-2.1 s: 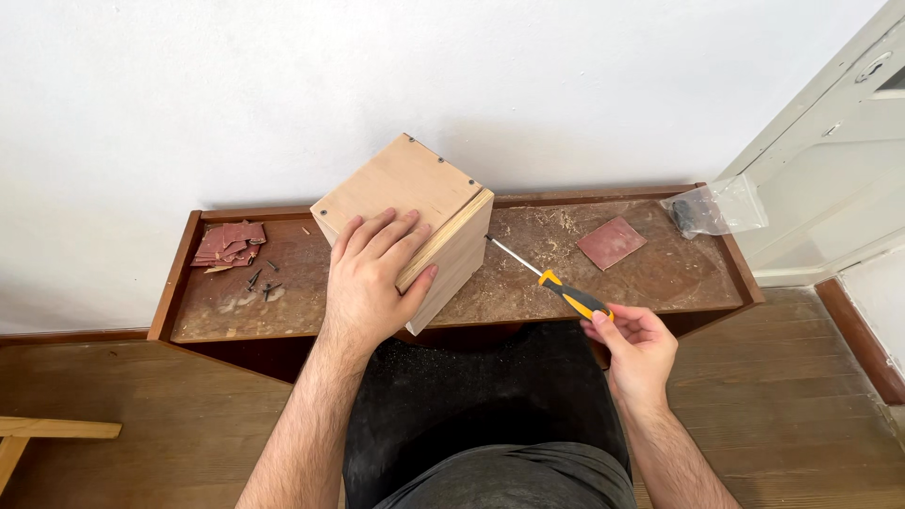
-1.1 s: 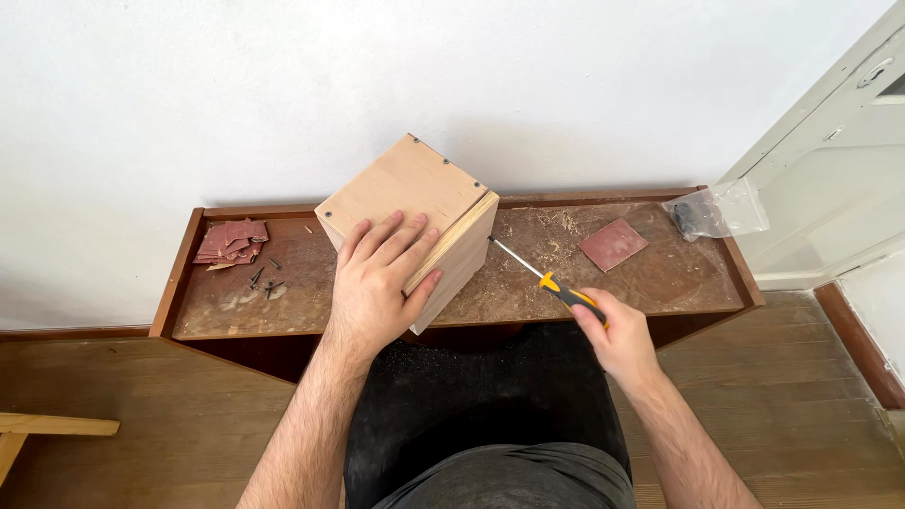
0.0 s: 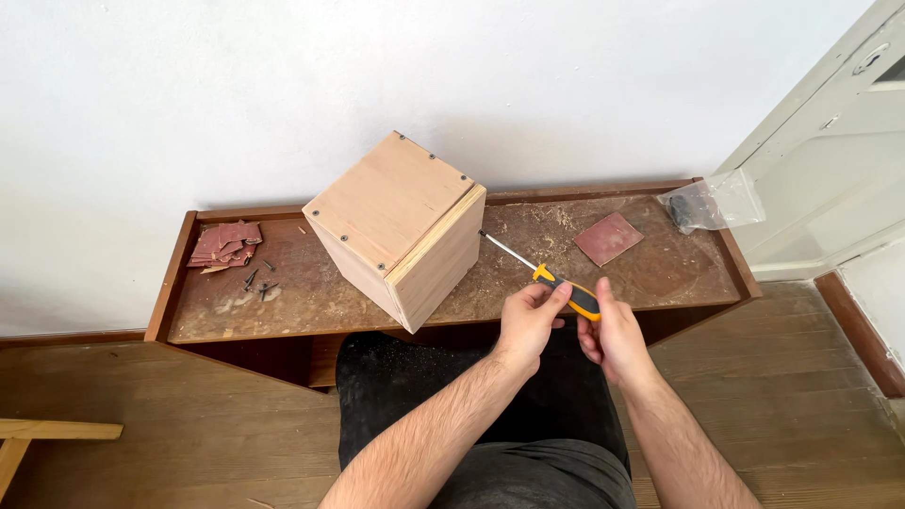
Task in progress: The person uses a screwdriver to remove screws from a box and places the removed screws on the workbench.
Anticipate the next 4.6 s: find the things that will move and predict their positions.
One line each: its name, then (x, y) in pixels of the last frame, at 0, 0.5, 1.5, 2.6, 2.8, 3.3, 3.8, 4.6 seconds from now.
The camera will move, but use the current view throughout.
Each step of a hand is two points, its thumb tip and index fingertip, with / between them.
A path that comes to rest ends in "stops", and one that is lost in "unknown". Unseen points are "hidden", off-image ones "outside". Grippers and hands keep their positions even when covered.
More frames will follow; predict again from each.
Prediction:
yellow and black screwdriver: (547, 277) (546, 279) (540, 284) (533, 295) (532, 298) (553, 290) (539, 312) (532, 310)
black screw: (482, 233) (482, 233) (482, 233) (482, 233) (482, 233) (477, 239) (459, 250) (449, 261)
left hand: (572, 285)/(570, 291) (429, 204)/(392, 203) (378, 169)/(341, 174) (379, 169)/(342, 174) (379, 172)/(340, 176) (356, 196)/(328, 215) (306, 246)/(331, 270) (318, 270)/(338, 261)
right hand: (605, 278)/(579, 326) (589, 280)/(584, 327) (558, 321)/(572, 297) (557, 303)/(538, 310) (542, 324)/(550, 300) (584, 301)/(565, 295) (562, 338)/(556, 315) (553, 339)/(547, 311)

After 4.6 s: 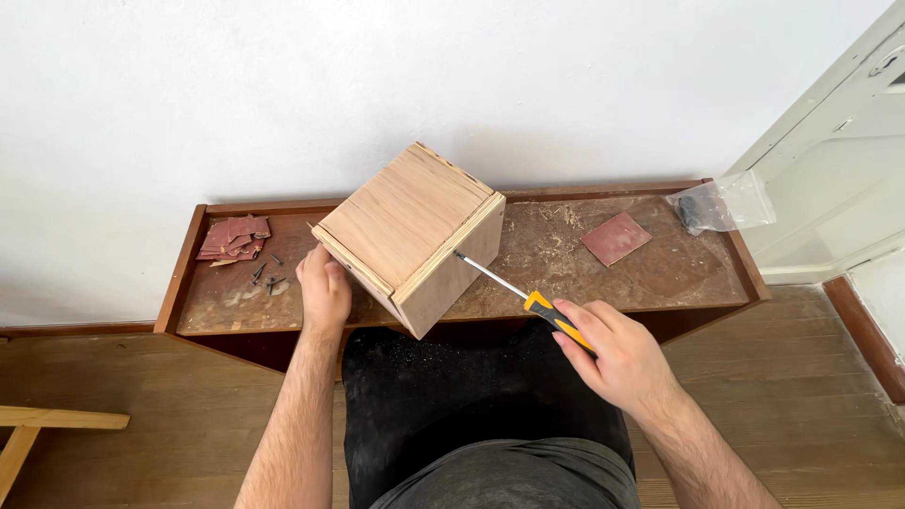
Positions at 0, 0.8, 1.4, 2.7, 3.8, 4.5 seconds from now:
plywood box: (410, 236) (367, 236) stops
yellow and black screwdriver: (540, 305) (515, 288) stops
black screw: (458, 254) (435, 242) (431, 241) (423, 246) stops
left hand: (326, 262)/(346, 254) (485, 354)/(474, 351) (532, 286)/(532, 293) (541, 293)/(542, 286) stops
right hand: (561, 335)/(556, 306) (544, 312)/(530, 294) (576, 297)/(571, 340) (565, 325)/(575, 311) (561, 323)/(577, 295) (567, 323)/(580, 296)

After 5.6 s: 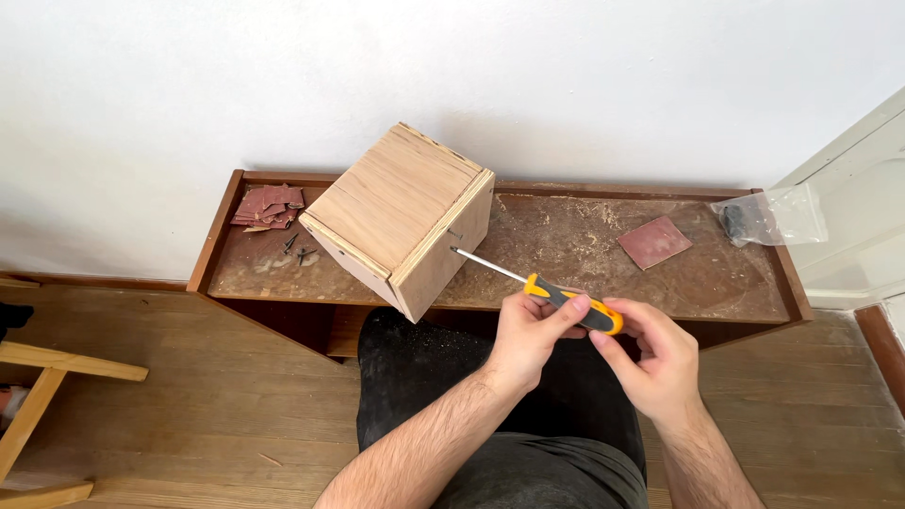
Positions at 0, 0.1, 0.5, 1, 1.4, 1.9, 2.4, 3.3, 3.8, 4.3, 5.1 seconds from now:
plywood box: (399, 219) (399, 219) (399, 219) (414, 221) (429, 221) stops
yellow and black screwdriver: (542, 288) (553, 301) (577, 298) (575, 301) (575, 297) (573, 292) (572, 294) (575, 294) (577, 289) (613, 287) (653, 298)
black screw: (455, 233) (455, 233) (455, 233) (462, 236) (480, 238) (481, 240) (480, 238) (482, 239) (482, 239) hidden hidden
left hand: (590, 300)/(587, 295) (606, 313)/(599, 302) (530, 334)/(521, 310) (407, 179)/(358, 199) (428, 186)/(370, 174) (429, 186)/(370, 174) (428, 185)/(370, 173) (429, 186)/(371, 175) (480, 253)/(478, 223) (464, 224)/(476, 237) (299, 224)/(291, 225)
right hand: (596, 335)/(609, 304) (608, 333)/(617, 309) (616, 337)/(587, 323) (608, 328)/(600, 318) (611, 319)/(599, 308) (612, 301)/(593, 304) (597, 325)/(594, 295) (586, 324)/(598, 284) (605, 310)/(609, 296) (646, 313)/(659, 303) (690, 319)/(708, 312)

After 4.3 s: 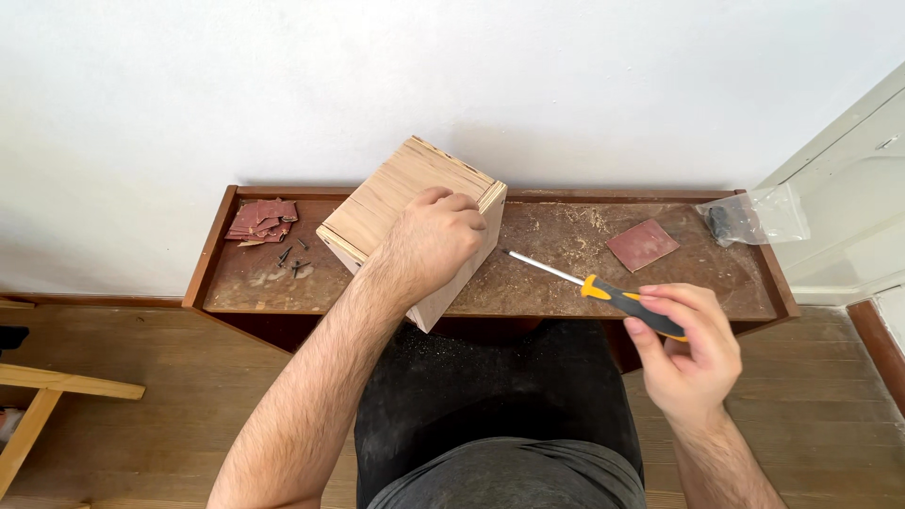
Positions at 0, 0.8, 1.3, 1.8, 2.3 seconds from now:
yellow and black screwdriver: (600, 290) (640, 300) (630, 300) (585, 251) (578, 246)
left hand: (455, 233)/(467, 245) (293, 238)/(285, 239) (285, 210)/(291, 201) (407, 176)/(359, 164) (410, 181)/(371, 181)
right hand: (633, 314)/(644, 304) (676, 319)/(694, 312) (668, 314)/(683, 300) (619, 261)/(624, 253) (612, 254)/(615, 247)

